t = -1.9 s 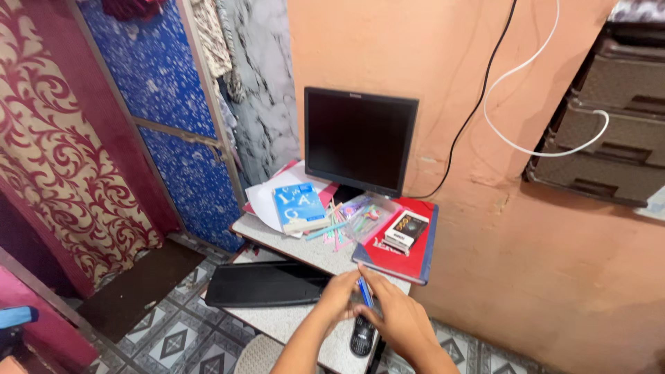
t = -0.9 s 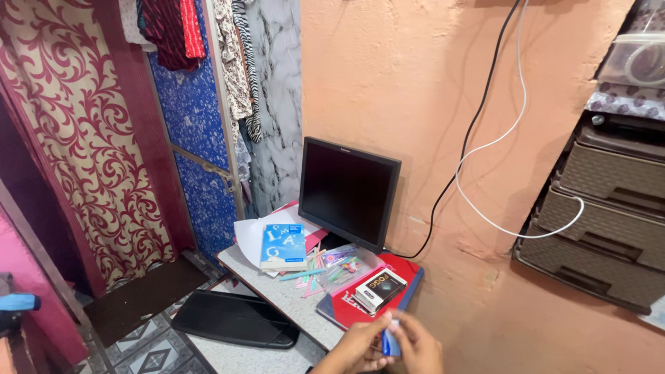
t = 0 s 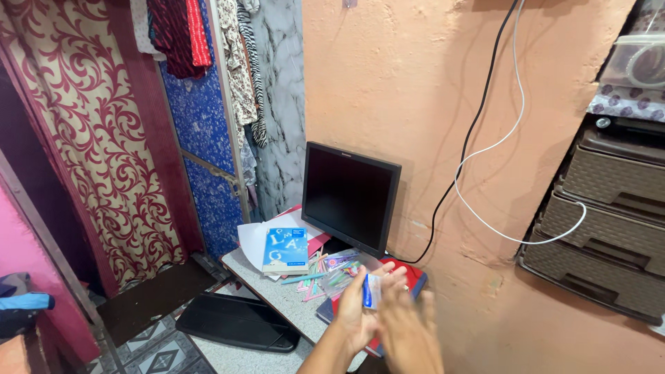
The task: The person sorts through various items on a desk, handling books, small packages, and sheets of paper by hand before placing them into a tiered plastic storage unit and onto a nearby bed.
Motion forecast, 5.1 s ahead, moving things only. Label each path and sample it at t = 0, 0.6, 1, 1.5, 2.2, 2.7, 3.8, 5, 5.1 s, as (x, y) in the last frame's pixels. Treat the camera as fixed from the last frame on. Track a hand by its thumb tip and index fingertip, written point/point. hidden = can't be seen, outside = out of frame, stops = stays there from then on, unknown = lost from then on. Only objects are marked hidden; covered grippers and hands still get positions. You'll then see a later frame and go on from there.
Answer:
small blue and white box: (371, 292) (376, 285) (370, 278) (386, 269) (505, 295) (620, 321) outside hidden hidden
brown woven-pattern plastic drawer: (623, 184) (623, 184) (623, 184) (623, 184) (623, 184) (623, 184) (623, 184) (645, 201) (642, 203)
left hand: (360, 268)/(392, 266) (362, 284)/(378, 289) (360, 274)/(373, 275) (374, 261)/(384, 268) (483, 274)/(501, 284) (617, 302)/(641, 326) (639, 200)/(641, 197) (637, 170)/(640, 151) (638, 171)/(641, 152)
right hand: (379, 328)/(384, 292) (383, 289)/(387, 283) (374, 298)/(382, 274) (391, 283)/(415, 268) (507, 327)/(500, 294) (601, 338)/(619, 302) outside (661, 188)/outside (657, 187)/outside

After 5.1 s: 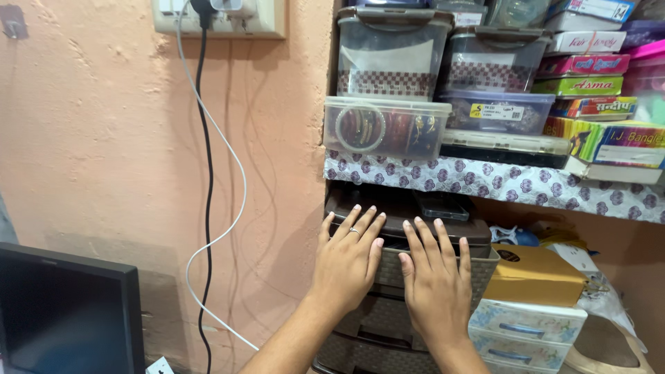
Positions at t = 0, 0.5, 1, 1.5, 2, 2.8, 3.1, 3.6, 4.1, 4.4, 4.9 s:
brown woven-pattern plastic drawer: (398, 270) (395, 263) (394, 262) (398, 254) (398, 254) (398, 254) (398, 254) (398, 254) (398, 254) (398, 254) hidden
left hand: (379, 241)/(381, 215) (382, 242)/(376, 216) (380, 245)/(375, 216) (379, 254)/(372, 215) (377, 266)/(373, 212) (328, 371)/(310, 339) outside outside outside outside outside
right hand: (400, 256)/(409, 224) (397, 250)/(399, 223) (395, 249)/(400, 222) (393, 253)/(402, 225) (391, 274)/(403, 226) outside outside outside outside outside outside

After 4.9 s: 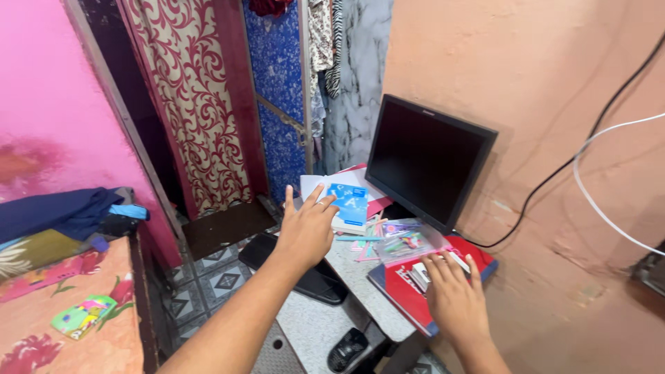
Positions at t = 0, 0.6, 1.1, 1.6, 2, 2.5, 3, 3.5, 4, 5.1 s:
blue book with white letters: (347, 206) (347, 206) (347, 206) (347, 206) (347, 206) (347, 206) (347, 206) (346, 212) (348, 221) (342, 192)
left hand: (326, 228)/(335, 212) (285, 192)/(298, 182) (310, 200)/(318, 191) (344, 226)/(355, 225) (337, 220)/(353, 217) (310, 211)/(325, 198) (310, 206)/(327, 185) (328, 220)/(326, 210) (334, 221)/(331, 224) (327, 188)/(319, 199)
right hand: (432, 284)/(427, 255) (395, 228)/(398, 199) (388, 247)/(392, 221) (404, 272)/(412, 257) (424, 263)/(428, 253) (387, 232)/(388, 221) (381, 232)/(385, 222) (360, 240)/(364, 224) (360, 236)/(371, 240) (357, 199)/(357, 219)

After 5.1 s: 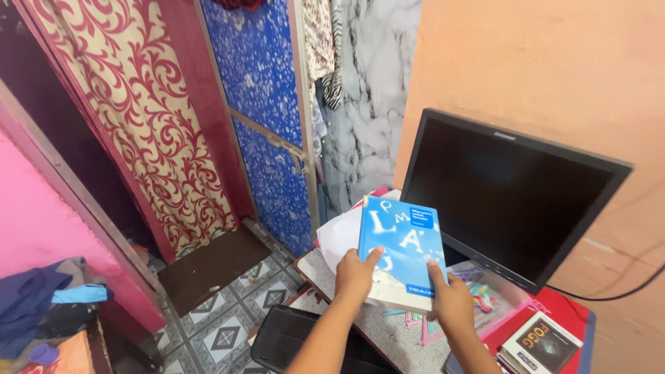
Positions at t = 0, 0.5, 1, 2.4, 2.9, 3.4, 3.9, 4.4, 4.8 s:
blue book with white letters: (402, 250) (398, 247) (407, 348) outside outside outside outside stops
left hand: (382, 250)/(367, 260) (369, 247)/(356, 257) (368, 359)/(355, 361) outside outside outside outside outside outside
right hand: (430, 261)/(426, 284) (436, 262)/(430, 284) (457, 372)/outside outside outside outside outside outside outside

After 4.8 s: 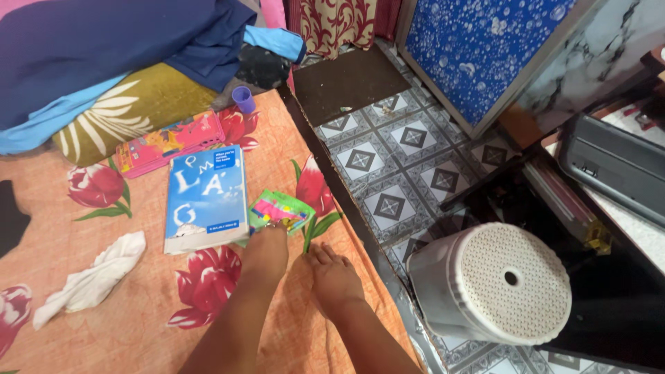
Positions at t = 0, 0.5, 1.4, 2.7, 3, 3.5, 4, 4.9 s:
green cartoon pouch: (279, 212) (387, 204) outside outside outside outside stops
left hand: (279, 235)/(280, 232) (380, 209)/(371, 212) outside outside outside outside (660, 79)/(657, 62) outside
right hand: (311, 284)/(310, 255) (391, 269)/(409, 228) outside outside outside outside outside outside

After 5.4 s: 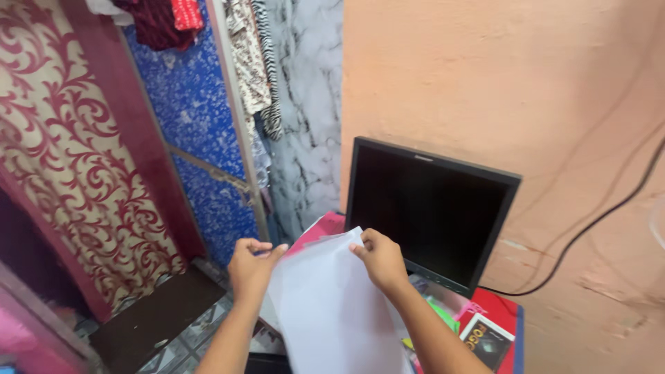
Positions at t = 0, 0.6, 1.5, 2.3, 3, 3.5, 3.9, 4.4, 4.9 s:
white paper sheets: (335, 310) (458, 313) (445, 318) (445, 317) (431, 309) (426, 304) (440, 313) (434, 315) (422, 271)
left hand: (284, 248)/(262, 247) (420, 255)/(406, 251) (458, 232)/(452, 234) (443, 258)/(424, 247) (417, 265)/(411, 256) (422, 243)/(435, 259) (443, 235)/(426, 198) (434, 253)/(441, 240) (417, 236)/(421, 218)
right hand: (352, 247)/(361, 250) (425, 249)/(425, 247) (463, 240)/(464, 246) (512, 249)/(503, 268) (499, 255)/(476, 258) (464, 256)/(434, 269) (460, 230)/(444, 241) (444, 255)/(451, 220) (419, 284)/(426, 246)

